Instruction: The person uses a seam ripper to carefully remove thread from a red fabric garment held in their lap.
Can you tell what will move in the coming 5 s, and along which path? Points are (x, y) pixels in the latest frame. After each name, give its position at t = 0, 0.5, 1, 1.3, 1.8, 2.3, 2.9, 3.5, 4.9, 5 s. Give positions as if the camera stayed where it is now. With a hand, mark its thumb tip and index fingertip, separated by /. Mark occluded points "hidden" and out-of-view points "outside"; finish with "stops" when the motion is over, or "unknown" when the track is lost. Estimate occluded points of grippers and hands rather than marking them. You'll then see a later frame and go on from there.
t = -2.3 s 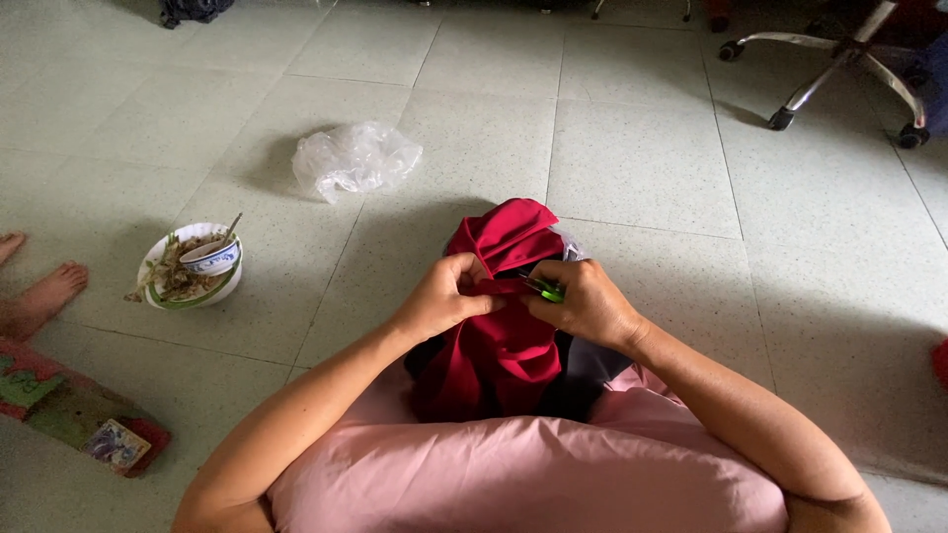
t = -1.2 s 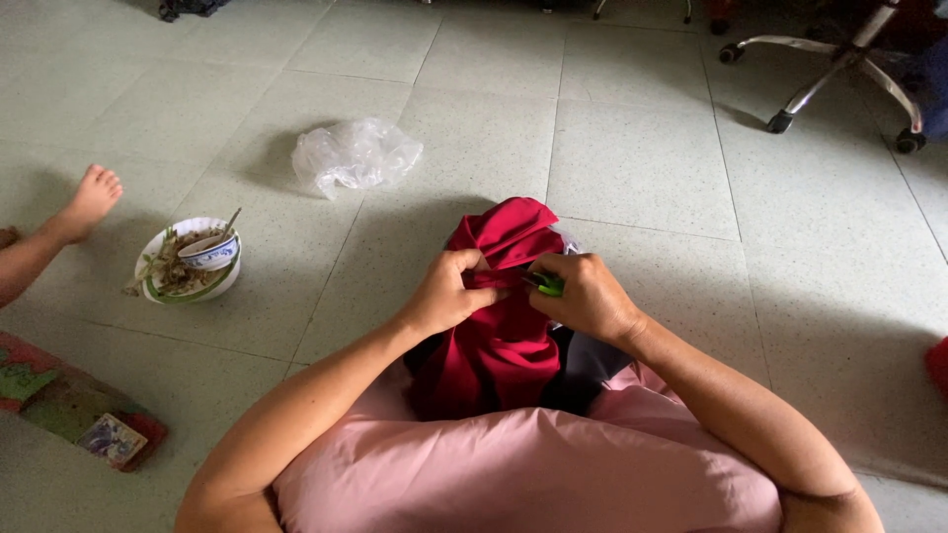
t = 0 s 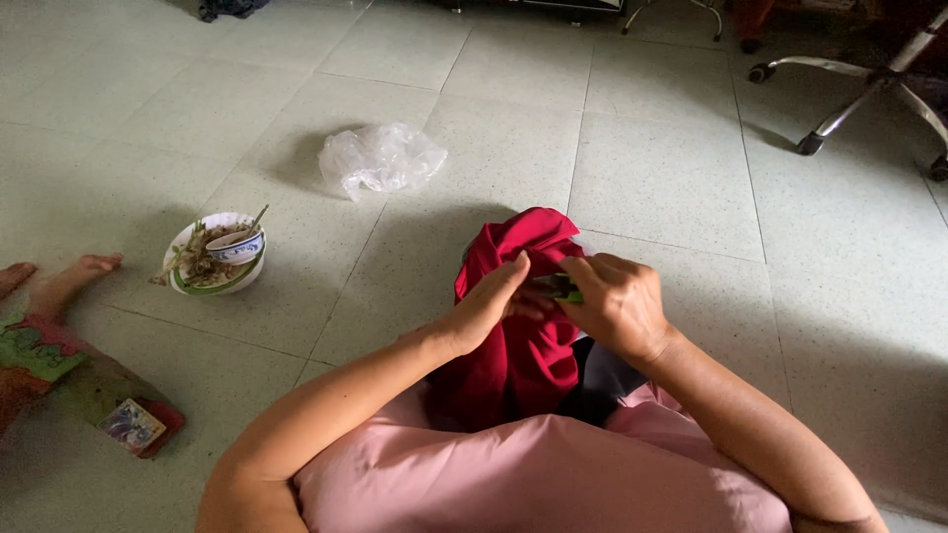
green-handled thread snips: (558, 289) (538, 320) (568, 311) (558, 306) (587, 276) (591, 258) (598, 259) (586, 271) (567, 292) (573, 288)
left hand: (529, 253)/(555, 276) (530, 260)/(519, 240) (519, 344)/(538, 347) (531, 311)/(544, 307) (505, 303)/(525, 296) (530, 289)/(529, 276) (507, 253)/(502, 288) (514, 252)/(499, 283) (537, 278)/(530, 274) (525, 267)/(523, 266)
right hand: (556, 293)/(564, 270) (531, 314)/(527, 284) (526, 318)/(517, 261) (523, 326)/(519, 284) (556, 279)/(559, 262) (557, 261)/(568, 281) (561, 256)/(561, 266) (538, 292)/(553, 281) (535, 297)/(538, 283) (542, 300)/(541, 277)

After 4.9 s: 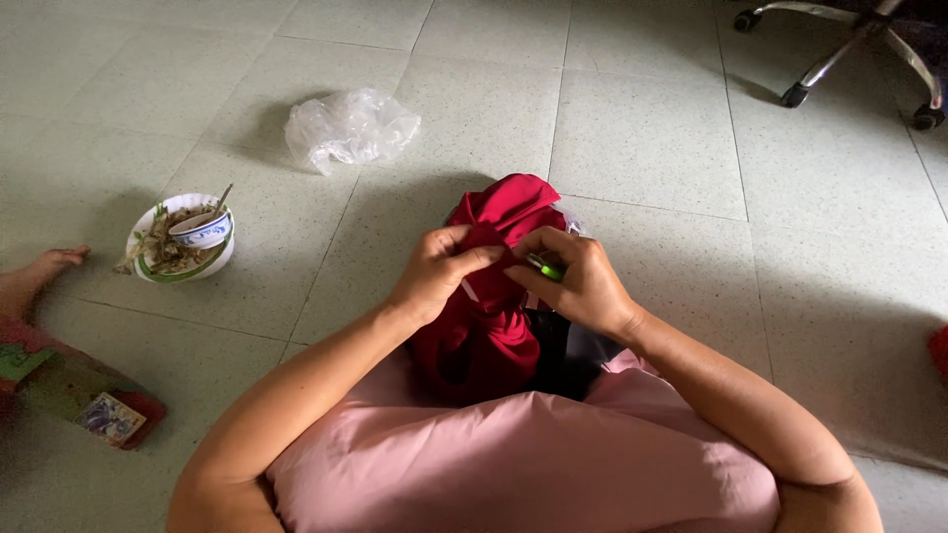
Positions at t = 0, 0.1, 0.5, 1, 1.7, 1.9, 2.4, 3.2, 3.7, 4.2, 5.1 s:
green-handled thread snips: (545, 266) (551, 262) (543, 245) (530, 255) (537, 251) (539, 252) (554, 261) (524, 279) (493, 323) (567, 257) (574, 241)
left hand: (512, 253)/(505, 250) (499, 243)/(496, 242) (500, 237)/(494, 247) (491, 258)/(485, 266) (509, 250)/(504, 245) (512, 248)/(506, 242) (519, 258)/(514, 251) (509, 239)/(496, 248) (522, 258)/(501, 243) (522, 261)/(509, 244) (525, 269)/(519, 255)
right hand: (513, 273)/(515, 258) (519, 276)/(518, 252) (525, 257)/(524, 226) (527, 263)/(520, 237) (535, 257)/(522, 234) (534, 257)/(520, 237) (517, 271)/(522, 240) (514, 278)/(505, 262) (505, 306)/(486, 297) (543, 249)/(547, 234) (545, 232)/(559, 224)

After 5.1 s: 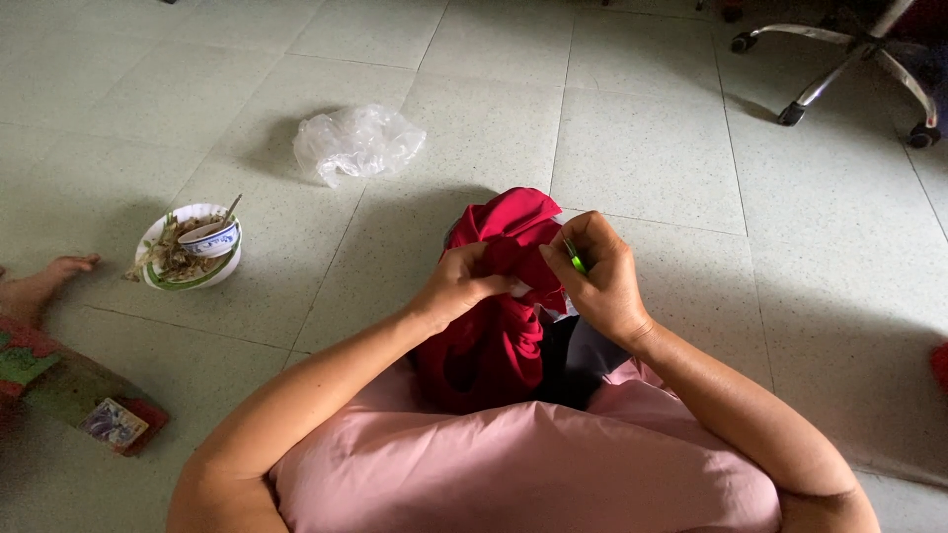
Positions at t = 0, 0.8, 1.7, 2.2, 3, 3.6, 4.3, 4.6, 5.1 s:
red fabric garment: (495, 303) (488, 304) (482, 305) (481, 308) (477, 305) stops
green-handled thread snips: (573, 258) (572, 248) (537, 278) (527, 280) (513, 254) (505, 244) (509, 237) (523, 228) (529, 246)
left hand: (526, 285)/(520, 271) (509, 268)/(501, 273) (516, 261)/(505, 269) (513, 269)/(508, 270) (491, 236)/(481, 245) (488, 232)/(485, 246) (493, 230)/(489, 236) (488, 223)/(482, 228) (480, 224)/(481, 222)
right hand: (545, 249)/(559, 241) (545, 241)/(558, 234) (518, 280)/(522, 260) (511, 286)/(518, 263) (507, 269)/(508, 235) (519, 255)/(498, 222) (514, 250)/(500, 216) (523, 245)/(519, 209) (521, 258)/(520, 224)

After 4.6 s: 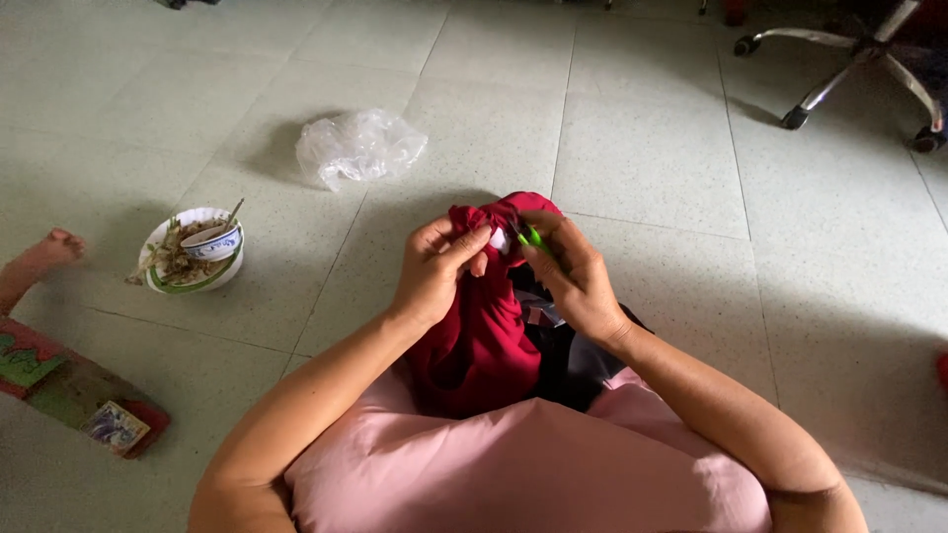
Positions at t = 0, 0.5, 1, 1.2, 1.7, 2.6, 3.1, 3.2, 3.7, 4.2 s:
green-handled thread snips: (527, 234) (533, 252) (515, 256) (514, 256) (511, 257) (525, 261) (527, 253) (528, 251) (516, 256) (516, 251)
left hand: (492, 229)/(486, 234) (484, 230)/(485, 228) (499, 250)/(486, 244) (496, 250)/(487, 257) (488, 239)/(486, 248) (484, 235)/(484, 240) (479, 226)/(480, 233) (480, 226)/(481, 235) (489, 232)/(486, 247) (496, 238)/(496, 242)
right hand: (527, 250)/(523, 215) (525, 264)/(524, 230) (520, 262)/(504, 234) (522, 264)/(504, 236) (513, 267)/(499, 233) (515, 265)/(502, 231) (519, 264)/(517, 220) (520, 261)/(519, 220) (516, 262)/(505, 228) (520, 259)/(503, 223)

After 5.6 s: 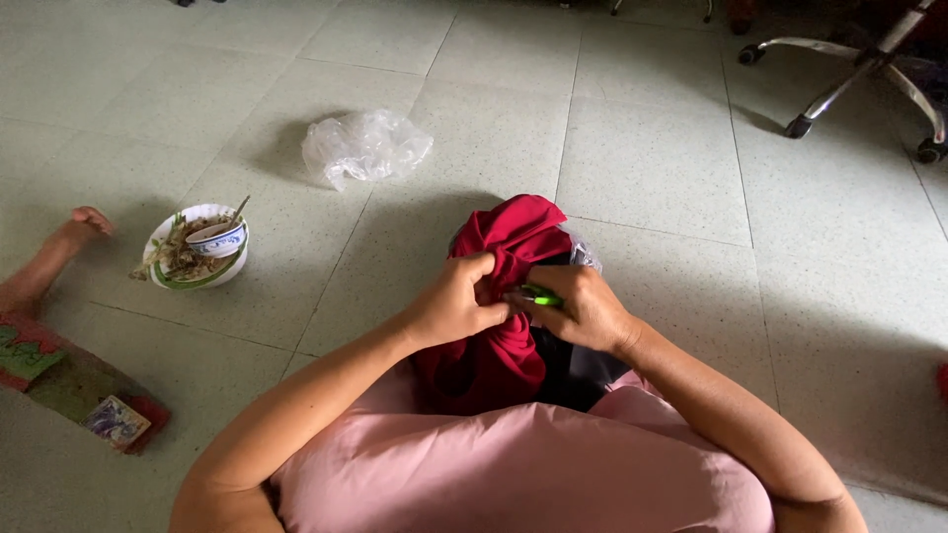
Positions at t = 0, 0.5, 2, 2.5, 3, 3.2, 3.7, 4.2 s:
green-handled thread snips: (538, 298) (557, 312) (572, 266) (562, 268) (554, 268) (584, 251) (551, 274) (538, 316)
left hand: (518, 308)/(503, 294) (510, 349)/(504, 332) (519, 286)/(524, 288) (523, 311)/(523, 300) (535, 290)/(517, 295) (535, 309)/(521, 317) (508, 274)/(488, 297) (515, 326)/(493, 340)
right hand: (516, 300)/(531, 306) (523, 336)/(540, 353) (528, 280)/(544, 306) (512, 276)/(524, 289) (532, 259)/(531, 266) (553, 245)/(547, 251) (517, 272)/(519, 267) (503, 340)/(534, 326)

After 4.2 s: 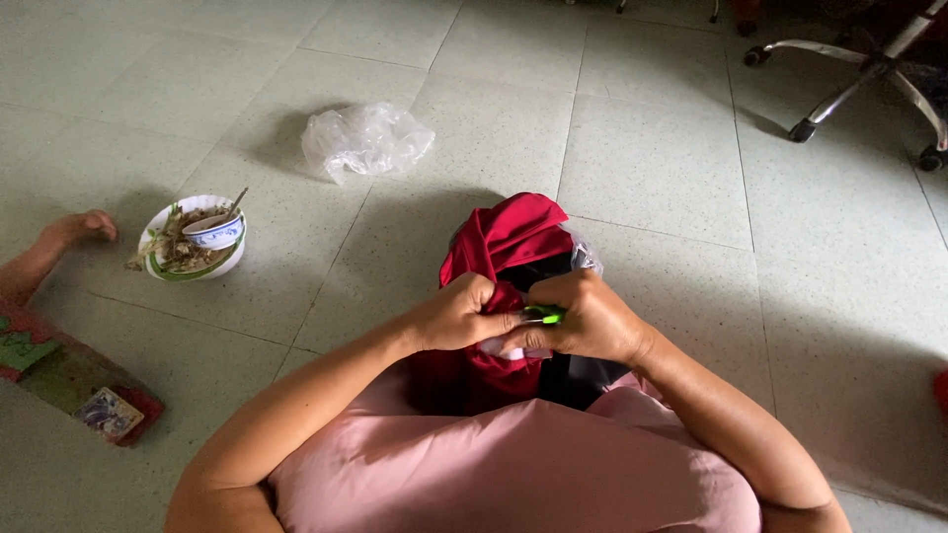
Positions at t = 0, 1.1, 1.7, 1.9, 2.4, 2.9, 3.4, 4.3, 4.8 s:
green-handled thread snips: (542, 315) (579, 255) (578, 260) (575, 251) (557, 256) (553, 268) (536, 295) (517, 325) (504, 340)
left hand: (519, 324)/(495, 338) (517, 265)/(498, 292) (525, 265)/(521, 278) (523, 256)/(515, 277) (520, 277)/(511, 282) (510, 262)/(498, 286) (529, 271)/(522, 284) (508, 295)/(502, 300) (514, 276)/(506, 285)
right hand: (507, 339)/(538, 325) (535, 255)/(539, 267) (530, 269)/(541, 282) (527, 252)/(541, 280) (534, 258)/(522, 266) (512, 291)/(514, 277) (499, 306)/(525, 302) (520, 325)/(513, 310) (513, 317)/(523, 323)

